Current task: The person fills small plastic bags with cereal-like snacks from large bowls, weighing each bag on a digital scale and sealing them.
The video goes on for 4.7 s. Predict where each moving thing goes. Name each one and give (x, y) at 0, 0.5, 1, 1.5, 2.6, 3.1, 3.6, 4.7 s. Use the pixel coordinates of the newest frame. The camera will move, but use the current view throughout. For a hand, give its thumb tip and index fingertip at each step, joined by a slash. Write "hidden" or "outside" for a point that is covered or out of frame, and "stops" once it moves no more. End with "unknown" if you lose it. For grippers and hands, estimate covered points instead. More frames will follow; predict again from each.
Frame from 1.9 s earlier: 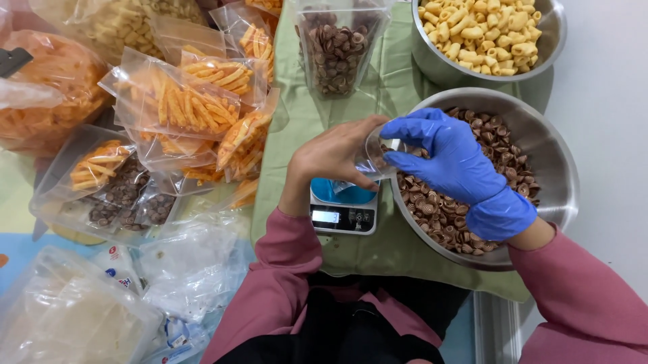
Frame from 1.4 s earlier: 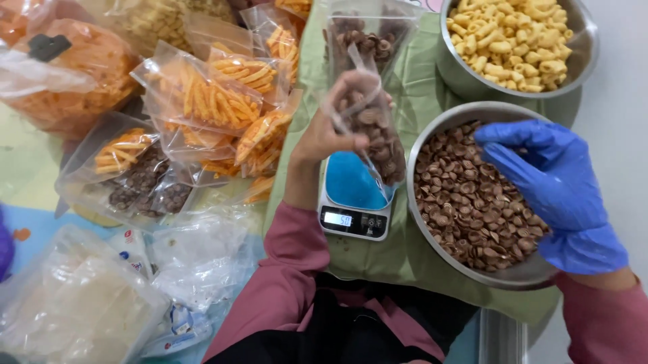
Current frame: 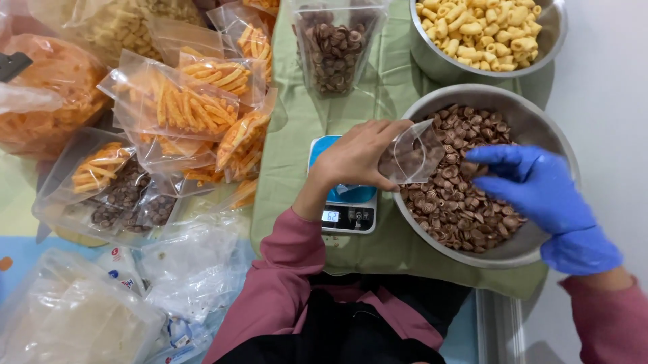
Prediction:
small clear zip bag of brown cereal: (405, 157) (396, 160) (393, 156) (392, 155) (387, 155) (371, 150) (397, 159) (381, 153)
left hand: (389, 189)/(407, 122) (390, 192)/(408, 123) (388, 192)/(403, 120) (386, 190)/(399, 118) (384, 189)/(397, 118) (370, 191)/(382, 115) (391, 196)/(411, 121) (373, 191)/(393, 117)
right hand: (480, 186)/(472, 157) (417, 170)/(411, 144) (436, 154)/(430, 136) (438, 233)/(418, 204) (438, 158)/(435, 145) (427, 214)/(417, 180) (427, 215)/(411, 188) (400, 157)/(399, 127)

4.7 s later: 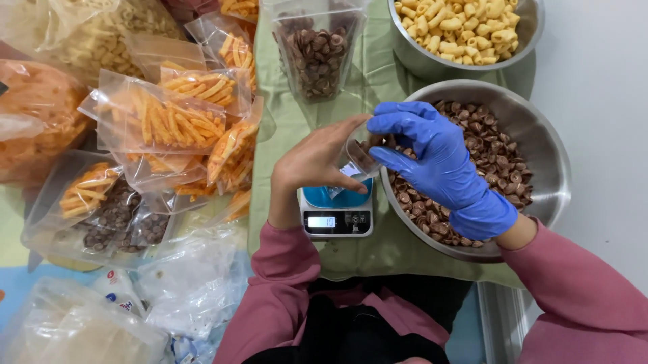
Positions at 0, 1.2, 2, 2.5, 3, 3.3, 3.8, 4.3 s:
small clear zip bag of brown cereal: (362, 155) (342, 135) (372, 149) (363, 150) (340, 141) (339, 144) (350, 140) (354, 141)
left hand: (357, 193)/(372, 118) (354, 173)/(348, 104) (362, 187)/(376, 117) (362, 187)/(369, 111) (340, 156)/(336, 111) (344, 123)/(339, 114) (346, 165)/(347, 111) (346, 166)/(335, 99)
right hand: (379, 158)/(375, 129) (414, 214)/(402, 183) (430, 159)/(423, 140) (385, 155)/(372, 136) (353, 158)/(354, 116) (341, 132)/(341, 110) (367, 162)/(354, 109) (381, 158)/(375, 96)

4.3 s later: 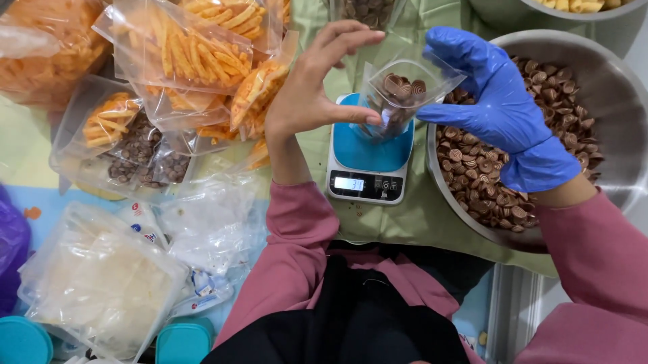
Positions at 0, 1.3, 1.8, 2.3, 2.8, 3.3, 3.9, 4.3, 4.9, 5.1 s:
small clear zip bag of brown cereal: (397, 97) (380, 111) (386, 108) (388, 109) (380, 110) (382, 111) (382, 111) (382, 111) (372, 116) (376, 113)
left hand: (383, 127)/(381, 39) (370, 88)/(368, 79) (370, 93)/(369, 83) (365, 92)/(363, 83) (360, 88)/(359, 82) (349, 75)/(355, 67) (341, 67)/(345, 63) (351, 81)/(351, 67) (354, 88)/(348, 85) (352, 91)/(347, 87)
right hand: (427, 122)/(435, 39) (389, 136)/(409, 90) (428, 105)/(402, 82) (459, 99)/(452, 71) (521, 158)/(505, 139) (521, 159)/(508, 141) (522, 159)/(510, 144) (481, 100)/(478, 80) (401, 119)/(380, 108) (418, 94)/(402, 79)

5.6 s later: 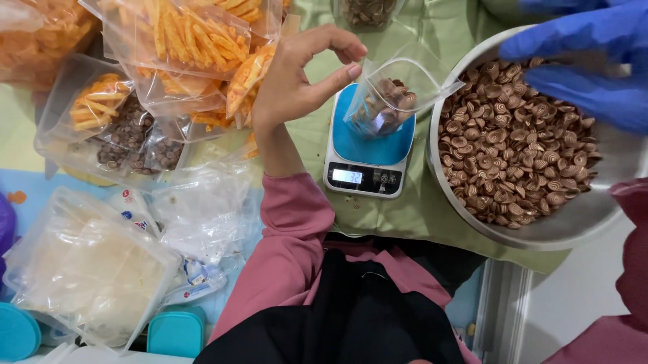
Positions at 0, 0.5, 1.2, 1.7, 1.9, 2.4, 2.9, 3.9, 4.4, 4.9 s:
small clear zip bag of brown cereal: (389, 99) (389, 99) (377, 105) (384, 101) stops
left hand: (360, 71)/(362, 55) (360, 76)/(363, 58) (363, 79)/(360, 71) (368, 82)/(369, 61) (369, 82)/(370, 62) (369, 85)/(370, 63) (370, 89)/(371, 62) (360, 81)/(360, 57) (348, 62)/(355, 51) (322, 49)/(336, 40)
right hand: (534, 70)/(509, 50) (457, 67)/(444, 46) (399, 110)/(400, 93) (583, 132)/(575, 124) (572, 126)/(578, 118) (564, 132)/(569, 118) (543, 129)/(539, 98) (479, 81)/(491, 74) (450, 81)/(451, 53) (457, 82)/(460, 59)

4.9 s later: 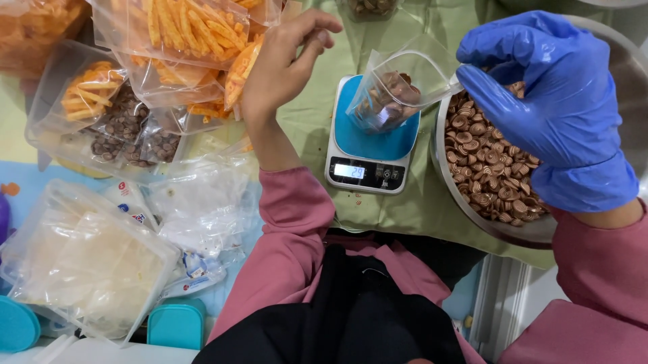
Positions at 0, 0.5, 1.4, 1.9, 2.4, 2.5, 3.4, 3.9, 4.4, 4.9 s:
left hand: (324, 39)/(338, 29) (318, 41)/(329, 29) (298, 48)/(307, 44) (300, 48)/(309, 45) (297, 47)/(306, 44) (297, 47)/(307, 44) (304, 53)/(314, 43) (372, 128)/(377, 82) (379, 130)/(381, 81) (357, 131)/(378, 67)
right hand: (465, 72)/(467, 48) (467, 72)/(471, 49) (479, 159)/(470, 134) (472, 168)/(463, 138) (514, 101)/(518, 73) (506, 68)/(535, 31) (436, 121)/(449, 59) (379, 125)/(389, 77) (383, 127)/(392, 84) (401, 141)/(424, 47)

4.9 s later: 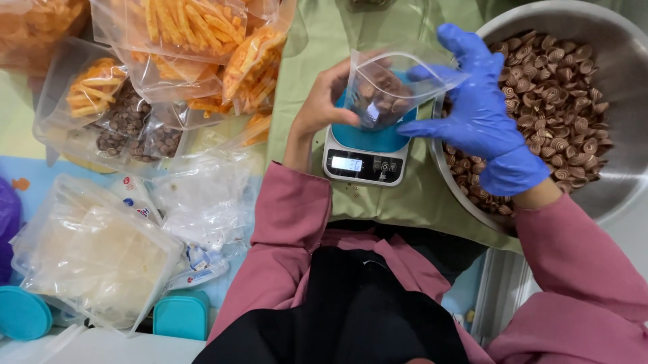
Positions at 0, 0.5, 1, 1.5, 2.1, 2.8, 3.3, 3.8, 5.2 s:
small clear zip bag of brown cereal: (386, 92) (381, 94) (381, 94) (381, 94) (373, 92) (380, 123) (390, 148) (390, 149) (362, 154)
left hand: (358, 127)/(379, 62) (306, 46)/(321, 39) (305, 47)/(321, 39) (307, 47)/(322, 40) (360, 96)/(361, 63) (386, 98)/(382, 93) (398, 125)/(400, 122) (401, 133)/(403, 129) (372, 154)/(372, 134)
right hand: (402, 137)/(426, 40) (454, 133)/(455, 86) (465, 103)/(487, 53) (414, 77)/(398, 61) (394, 116)/(404, 38) (400, 121)/(399, 97) (409, 132)/(411, 127) (408, 133)/(409, 132) (386, 156)/(395, 151)

